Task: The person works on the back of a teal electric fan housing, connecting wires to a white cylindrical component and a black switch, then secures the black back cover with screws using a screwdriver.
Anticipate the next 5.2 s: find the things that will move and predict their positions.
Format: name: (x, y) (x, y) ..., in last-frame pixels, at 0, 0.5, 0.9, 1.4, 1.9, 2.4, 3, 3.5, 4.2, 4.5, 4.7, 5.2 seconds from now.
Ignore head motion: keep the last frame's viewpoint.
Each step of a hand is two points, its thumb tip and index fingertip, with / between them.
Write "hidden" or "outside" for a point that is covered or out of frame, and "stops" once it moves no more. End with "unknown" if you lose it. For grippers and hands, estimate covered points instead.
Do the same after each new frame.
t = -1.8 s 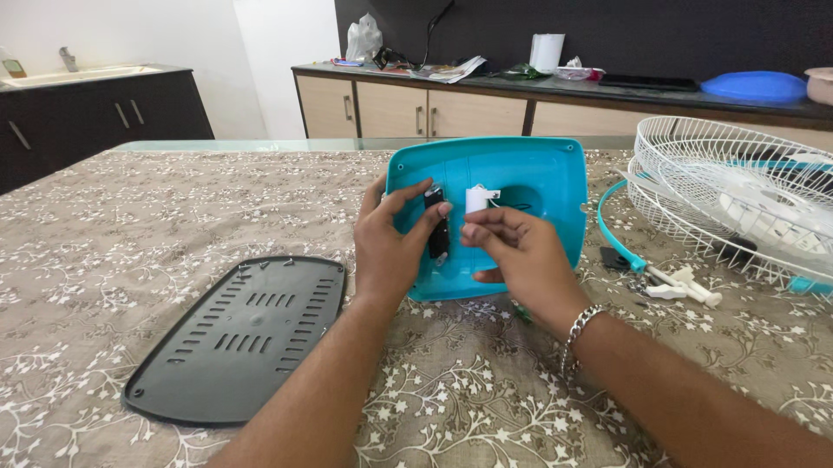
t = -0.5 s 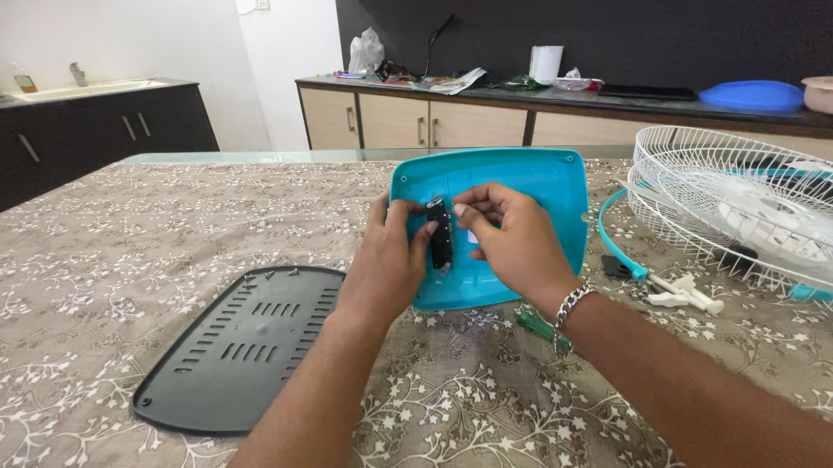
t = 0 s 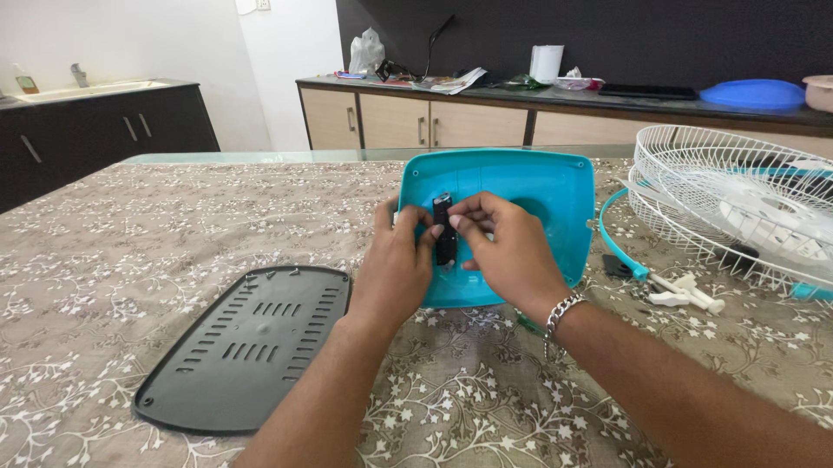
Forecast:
small silver screw: hidden hidden hidden (459, 208) (459, 205) (461, 207) (454, 201) (447, 195) hidden hidden hidden (446, 197)
left hand: (435, 230)/(424, 222) (435, 228)/(426, 213) (438, 230)/(427, 189) (436, 231)/(440, 189) (437, 230)/(442, 188) (441, 231)/(445, 187) (441, 231)/(441, 189) (440, 230)/(440, 189) (441, 231)/(440, 188) (441, 226)/(437, 180) (449, 219)/(437, 185) (445, 208)/(435, 194)
right hand: (453, 221)/(450, 217) (455, 214)/(456, 211) (462, 218)/(464, 211) (467, 203)/(456, 210) (465, 201)/(454, 205) (467, 204)/(456, 203) (467, 210)/(461, 214) (454, 197)/(453, 201) (453, 196)/(459, 199) (452, 197)/(467, 199) stops

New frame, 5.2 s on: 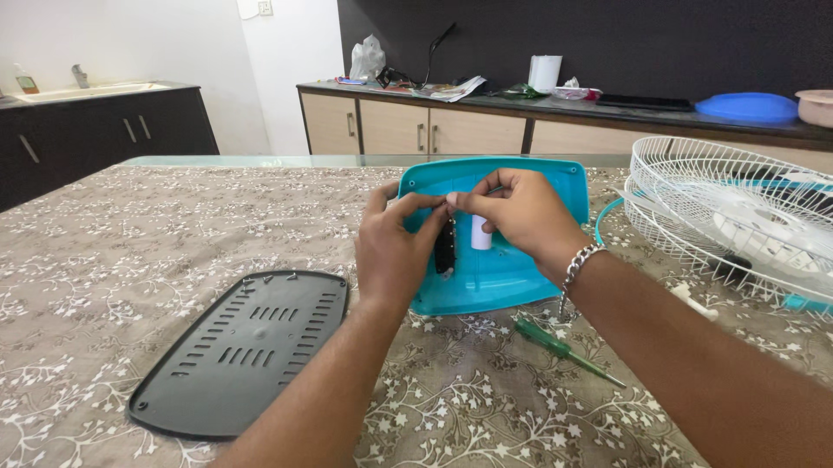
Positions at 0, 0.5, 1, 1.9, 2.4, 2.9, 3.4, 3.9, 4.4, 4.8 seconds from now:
green screwdriver: (564, 351) (568, 347) (537, 319) (478, 227) (469, 229) (469, 226) (470, 222) (461, 219) (455, 216) (450, 214)
small silver screw: (446, 200) hidden hidden hidden hidden (439, 204) hidden hidden hidden (432, 210)
right hand: (451, 197)/(466, 206) (510, 356)/(533, 327) (502, 315)/(519, 311) (458, 237)/(468, 211) (450, 238)/(473, 215) (453, 232)/(475, 214) (452, 232)/(462, 185) (456, 227)/(440, 175) (454, 233)/(427, 211) (452, 227)/(446, 195)

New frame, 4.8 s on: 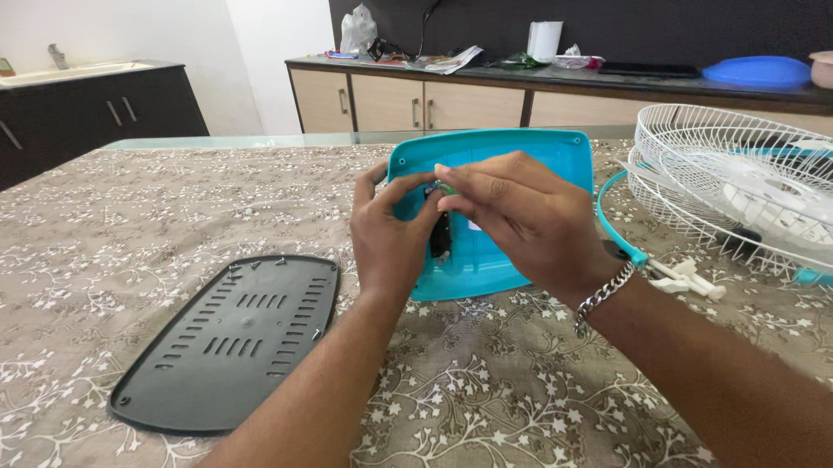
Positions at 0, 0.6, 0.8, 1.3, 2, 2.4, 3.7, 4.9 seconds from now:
green screwdriver: (446, 189) hidden hidden hidden hidden hidden (492, 159) (476, 201)
left hand: (442, 195)/(428, 174) (431, 199)/(428, 178) (434, 198)/(426, 181) (441, 196)/(425, 176) (442, 192)/(427, 174) (441, 193)/(429, 176) (446, 219)/(423, 178) (445, 199)/(434, 166)
right hand: (451, 208)/(444, 172) (447, 226)/(421, 196) (448, 233)/(420, 201) (459, 226)/(434, 195) (469, 220)/(434, 187) (465, 214)/(437, 178) (480, 174)/(480, 137) (454, 213)/(457, 189)

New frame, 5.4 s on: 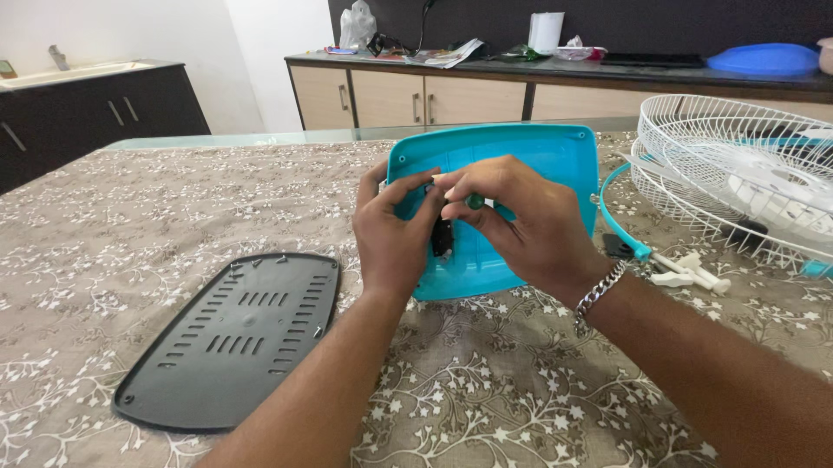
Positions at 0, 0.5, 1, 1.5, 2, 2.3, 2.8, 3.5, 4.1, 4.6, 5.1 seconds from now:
green screwdriver: (474, 200) (471, 203) (462, 199) (452, 194) (443, 190) (452, 190) (467, 190) (501, 233) (500, 245) (490, 269) (471, 283)
left hand: (439, 190)/(430, 171) (439, 188)/(428, 169) (438, 190)/(427, 173) (437, 193)/(425, 176) (438, 192)/(422, 173) (443, 195)/(427, 173) (442, 192)/(426, 171) (425, 225)/(376, 213) (461, 279)/(424, 233) (341, 326)/(323, 323) (319, 339)/(312, 337)
right hand: (452, 210)/(458, 189) (452, 213)/(455, 188) (455, 200)/(433, 169) (453, 220)/(420, 192) (459, 205)/(429, 168) (462, 204)/(439, 193) (451, 206)/(449, 164) (474, 229)/(481, 247) (522, 212)/(493, 239) (465, 270)/(472, 278) (448, 292)/(456, 294)

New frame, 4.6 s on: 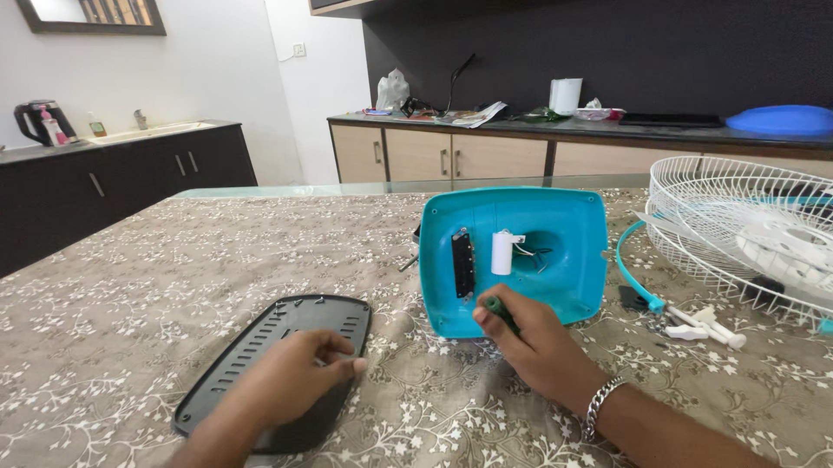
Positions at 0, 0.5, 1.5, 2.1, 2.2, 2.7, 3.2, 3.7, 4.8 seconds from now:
green screwdriver: (501, 313) (485, 326) (479, 308) (527, 306) (532, 299) (520, 288) (503, 300) stops
left hand: (366, 363)/(350, 359) (345, 375)/(339, 373) (436, 315)/(433, 316) (439, 288)/(387, 259) (421, 286)/(389, 264) (444, 311)/(437, 275) (466, 313)/(448, 289) (466, 313)/(453, 295) (467, 316)/(464, 288)
right hand: (478, 313)/(485, 321) (463, 334)/(471, 336) (462, 314)/(453, 330) (501, 291)/(489, 292) (508, 284)/(495, 283) (498, 296)/(487, 293) (480, 311)/(475, 305) (480, 304)/(477, 301) (471, 304)/(479, 297)

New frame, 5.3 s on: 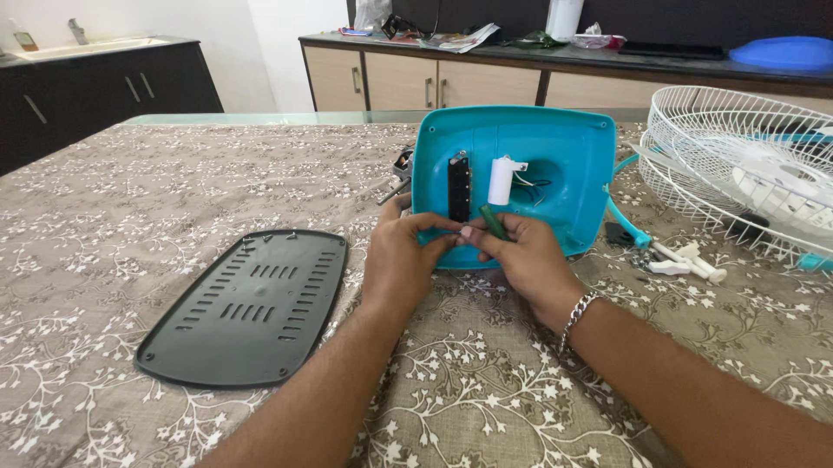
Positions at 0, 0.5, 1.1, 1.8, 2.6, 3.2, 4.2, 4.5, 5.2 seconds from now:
green screwdriver: (495, 225) (494, 219) (500, 218) (499, 220) (500, 221) (497, 217) (493, 214) (503, 206) (496, 211)
right hand: (468, 233)/(464, 232) (477, 229)/(468, 230) (484, 226)/(472, 229) (478, 230)/(471, 230) (476, 234)/(473, 233) (485, 226)/(474, 227) (485, 224)/(469, 226) (496, 218)/(480, 217) (489, 221)/(474, 221)

